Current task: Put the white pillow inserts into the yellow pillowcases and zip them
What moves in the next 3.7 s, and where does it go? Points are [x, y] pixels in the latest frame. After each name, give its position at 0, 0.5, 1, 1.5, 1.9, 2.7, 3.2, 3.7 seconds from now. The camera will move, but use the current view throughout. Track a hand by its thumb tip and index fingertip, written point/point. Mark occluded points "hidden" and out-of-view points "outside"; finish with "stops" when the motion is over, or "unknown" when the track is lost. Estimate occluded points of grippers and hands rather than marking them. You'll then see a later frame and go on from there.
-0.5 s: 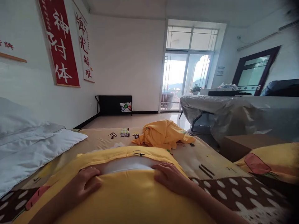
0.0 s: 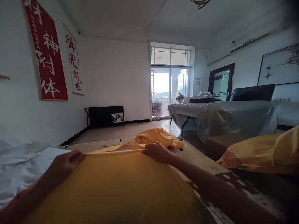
pillow in yellow pillowcase: [114, 190] [120, 187] [106, 184] [100, 187] [97, 194] [106, 185] [118, 188] [117, 216]
left hand: [85, 153]/[81, 162] [92, 170]/[95, 168] [71, 160]/[71, 156] [85, 208]/[86, 204] outside [51, 218]/[65, 207] [66, 199]/[74, 189] [64, 172]/[68, 171]
right hand: [142, 152]/[148, 157] [140, 158]/[139, 162] [145, 149]/[143, 152] [152, 177]/[147, 172] [142, 168]/[137, 170] [167, 177]/[166, 183] [160, 175]/[164, 180] [160, 161]/[160, 160]

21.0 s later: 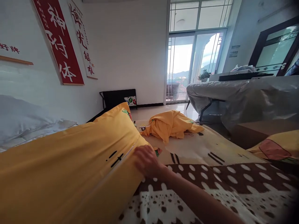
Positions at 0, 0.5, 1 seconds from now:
pillow in yellow pillowcase: [75, 174] [76, 171] [88, 165]
right hand: [136, 159]/[134, 151] [136, 180]/[138, 176] [151, 194]/[151, 189]

